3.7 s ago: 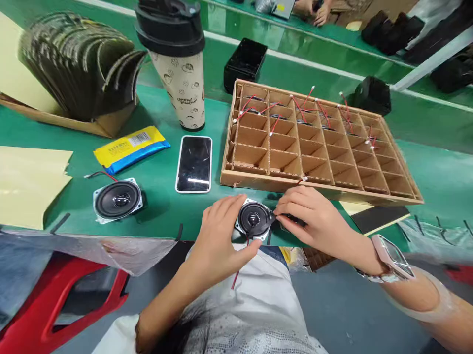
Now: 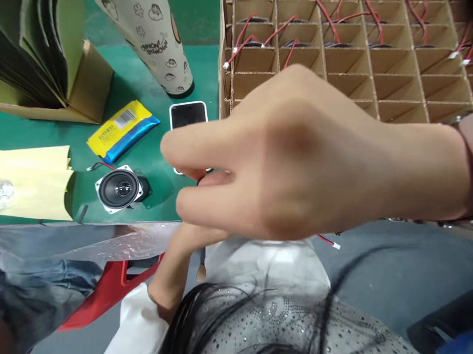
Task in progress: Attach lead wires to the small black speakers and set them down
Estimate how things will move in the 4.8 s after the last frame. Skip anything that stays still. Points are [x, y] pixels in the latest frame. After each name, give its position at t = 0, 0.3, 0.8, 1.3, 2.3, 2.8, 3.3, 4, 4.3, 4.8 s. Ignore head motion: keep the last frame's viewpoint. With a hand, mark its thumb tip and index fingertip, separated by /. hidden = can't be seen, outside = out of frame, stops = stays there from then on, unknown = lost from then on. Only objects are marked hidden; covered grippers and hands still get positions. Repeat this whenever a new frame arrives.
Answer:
small black speaker with red lead: hidden hidden [256, 222] [253, 223] [247, 218] [248, 214] [248, 215] [246, 219] [247, 219] [251, 212]
left hand: [242, 211]/[235, 202] [230, 202]/[226, 198] [239, 220]/[235, 227] [245, 216]/[251, 235] [243, 219]/[228, 218] [235, 220]/[226, 224] [238, 220]/[239, 213] [200, 208]/[196, 211] [231, 233]/[220, 217] [235, 215]/[228, 212]

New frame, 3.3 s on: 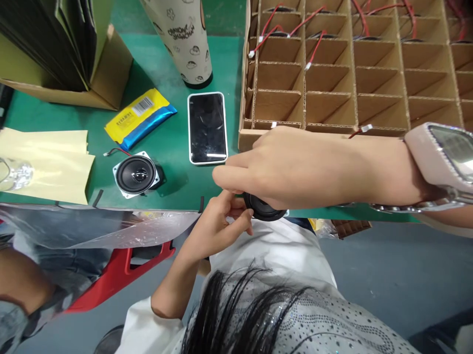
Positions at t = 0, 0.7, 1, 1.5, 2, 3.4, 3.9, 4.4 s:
left hand: [253, 211]/[254, 204] [216, 196]/[211, 200] [247, 223]/[236, 207] [251, 205]/[244, 202] [252, 203]/[253, 205] [248, 197]/[248, 203] [246, 181]/[247, 187] [220, 194]/[218, 192]
right hand: [252, 184]/[237, 184] [256, 180]/[253, 185] [250, 187]/[243, 189] [251, 186]/[240, 185] [257, 194]/[252, 193] [265, 168]/[250, 185] [262, 170]/[250, 191] [259, 168]/[244, 186]

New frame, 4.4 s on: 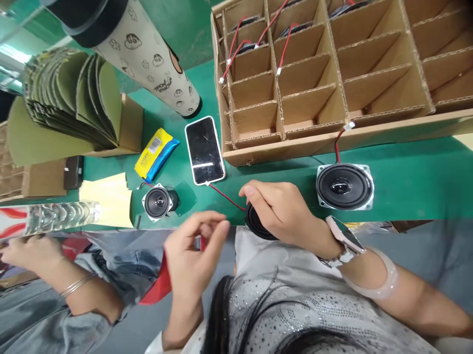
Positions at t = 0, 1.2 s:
left hand: [217, 214]/[216, 212] [250, 217]/[239, 222]

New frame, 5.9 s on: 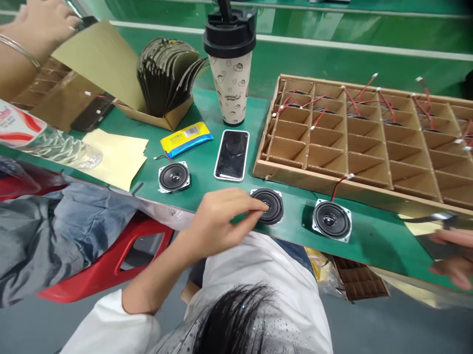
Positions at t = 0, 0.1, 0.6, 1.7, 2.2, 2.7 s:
small black speaker with red lead: [332, 220] [332, 220] [343, 217] [373, 218] [353, 213] [348, 215]
black foam strip: hidden hidden [438, 228] outside [471, 265] outside
left hand: [261, 212]/[269, 214] [303, 229]/[314, 223] [345, 204]/[349, 206] [382, 213]/[391, 218] [369, 210]/[371, 214] [355, 205]/[360, 204]

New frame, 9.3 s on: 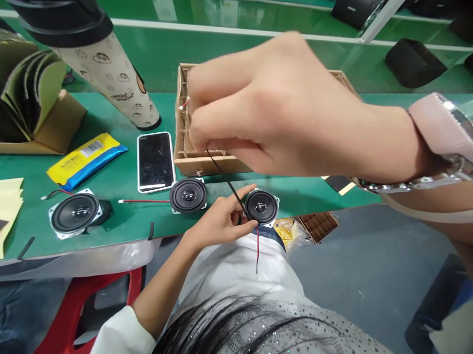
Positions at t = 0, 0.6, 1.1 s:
black foam strip: [231, 187] [224, 173] [238, 160]

